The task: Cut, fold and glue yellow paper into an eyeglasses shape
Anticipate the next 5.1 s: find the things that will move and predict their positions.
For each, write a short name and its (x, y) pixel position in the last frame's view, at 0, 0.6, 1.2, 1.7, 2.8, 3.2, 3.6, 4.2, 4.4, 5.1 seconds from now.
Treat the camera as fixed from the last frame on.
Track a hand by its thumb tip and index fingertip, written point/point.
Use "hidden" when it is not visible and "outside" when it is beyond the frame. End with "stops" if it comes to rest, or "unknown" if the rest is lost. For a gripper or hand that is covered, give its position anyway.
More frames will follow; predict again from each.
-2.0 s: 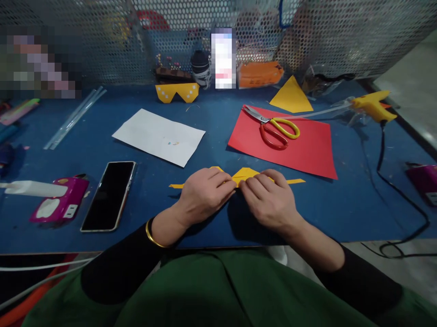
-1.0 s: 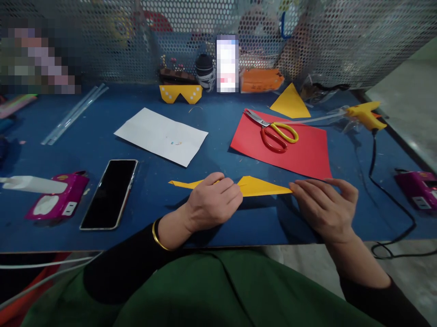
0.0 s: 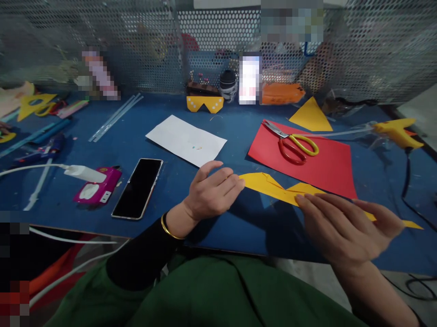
folded yellow paper strip with two peaks: (285, 193) (287, 197) (255, 197) (255, 198) (255, 197) stops
left hand: (241, 180)/(241, 186) (214, 179)/(218, 183) (241, 199)/(240, 205) (245, 201)/(245, 206) (246, 203)/(243, 207) (249, 200)/(245, 205) (247, 196)/(241, 203) (247, 194)/(244, 199) (254, 205)/(254, 203) (259, 220)/(261, 205)
right hand: (308, 202)/(303, 204) (310, 207)/(302, 206) (272, 208)/(263, 202) (268, 209)/(263, 210) (263, 208)/(262, 208) (263, 202)/(262, 207) (263, 201)/(264, 206) (263, 199)/(264, 205) (263, 197)/(263, 204) (274, 201)/(272, 198)

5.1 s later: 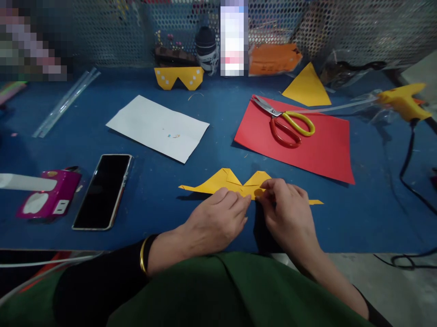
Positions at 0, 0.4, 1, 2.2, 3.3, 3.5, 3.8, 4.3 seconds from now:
folded yellow paper strip with two peaks: (243, 188) (244, 189) (244, 187) (245, 187) (236, 170) stops
left hand: (247, 217)/(250, 199) (250, 219)/(248, 201) (258, 235)/(261, 199) (261, 221)/(266, 197) (249, 193)/(261, 179) (249, 194)/(261, 178) (249, 195)/(261, 179) (248, 196)/(257, 177)
right hand: (264, 193)/(262, 191) (270, 194)/(268, 190) (276, 196)/(278, 194) (286, 195)/(288, 191) (286, 176)/(283, 178) (283, 175)/(281, 178) (280, 186)/(269, 178) (286, 199)/(274, 176)

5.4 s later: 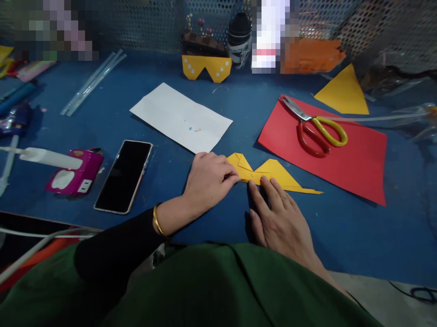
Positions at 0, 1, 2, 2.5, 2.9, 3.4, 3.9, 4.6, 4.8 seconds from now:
left hand: (239, 176)/(235, 180) (230, 172)/(225, 178) (223, 172)/(220, 176) (224, 172)/(220, 177) (217, 170)/(215, 177) (216, 171)/(215, 175) (209, 170)/(208, 177) (219, 195)/(223, 179) (219, 199)/(223, 179)
right hand: (252, 209)/(251, 183) (238, 203)/(240, 179) (238, 203)/(235, 178) (232, 203)/(230, 177) (231, 202)/(230, 177) (230, 201)/(227, 177) (224, 202)/(225, 177) stops

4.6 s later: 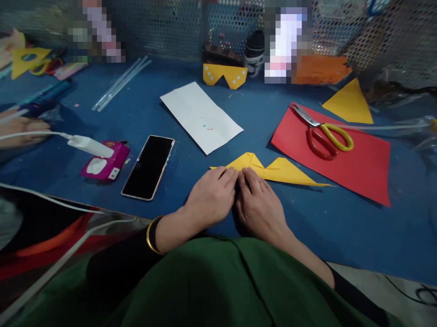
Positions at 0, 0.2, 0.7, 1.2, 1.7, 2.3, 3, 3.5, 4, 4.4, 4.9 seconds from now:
left hand: (234, 187)/(238, 173) (235, 191)/(238, 174) (228, 188)/(231, 172) (243, 198)/(243, 173) (248, 195)/(248, 175) (223, 186)/(223, 169) (249, 174)/(246, 179) (254, 173)/(248, 177) (261, 173)/(253, 176) (263, 169)/(255, 172) (262, 166)/(250, 170)
right hand: (238, 194)/(239, 172) (239, 193)/(238, 173) (245, 193)/(243, 174) (303, 193)/(303, 176) (255, 200)/(252, 177) (306, 201)/(312, 179) (291, 185)/(283, 181) (285, 179)/(282, 181) (277, 175)/(272, 178) (275, 171)/(271, 174) (275, 171)/(275, 170)

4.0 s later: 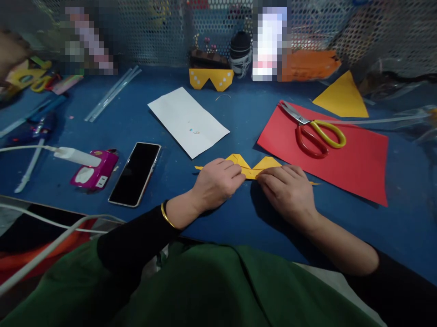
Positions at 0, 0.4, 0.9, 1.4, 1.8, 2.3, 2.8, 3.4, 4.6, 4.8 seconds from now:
left hand: (245, 177)/(239, 180) (248, 172)/(242, 175) (248, 169)/(236, 174) (246, 168)/(241, 171) (257, 191)/(250, 182) (260, 197)/(257, 179) (264, 203)/(265, 174) (269, 207)/(269, 174) (269, 206)/(270, 175) (267, 202)/(270, 175)
right hand: (262, 177)/(258, 181) (261, 173)/(258, 177) (262, 173)/(262, 173) (260, 174)/(267, 167) (269, 174)/(270, 169) (274, 175)/(276, 168) (284, 174)/(288, 171) (282, 173)/(288, 169) (279, 194)/(276, 176) (277, 194)/(276, 176)

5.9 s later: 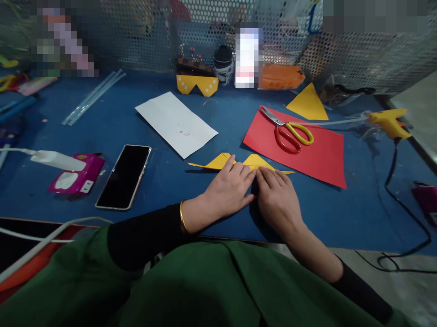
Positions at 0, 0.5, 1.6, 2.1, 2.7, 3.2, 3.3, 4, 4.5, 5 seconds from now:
left hand: (254, 195)/(254, 170) (228, 167)/(226, 171) (218, 166)/(216, 171) (217, 166)/(215, 170) (213, 165)/(211, 169) (205, 166)/(207, 170) (210, 173)/(213, 173) (192, 185)/(195, 167) (217, 190)/(218, 171) (223, 192)/(220, 171)
right hand: (264, 185)/(258, 171) (244, 184)/(236, 170) (236, 184)/(227, 171) (230, 181)/(222, 172) (231, 183)/(220, 170) (231, 183)/(220, 170) (230, 183)/(220, 171) (232, 184)/(222, 172) (249, 183)/(241, 171) (277, 181)/(271, 171)

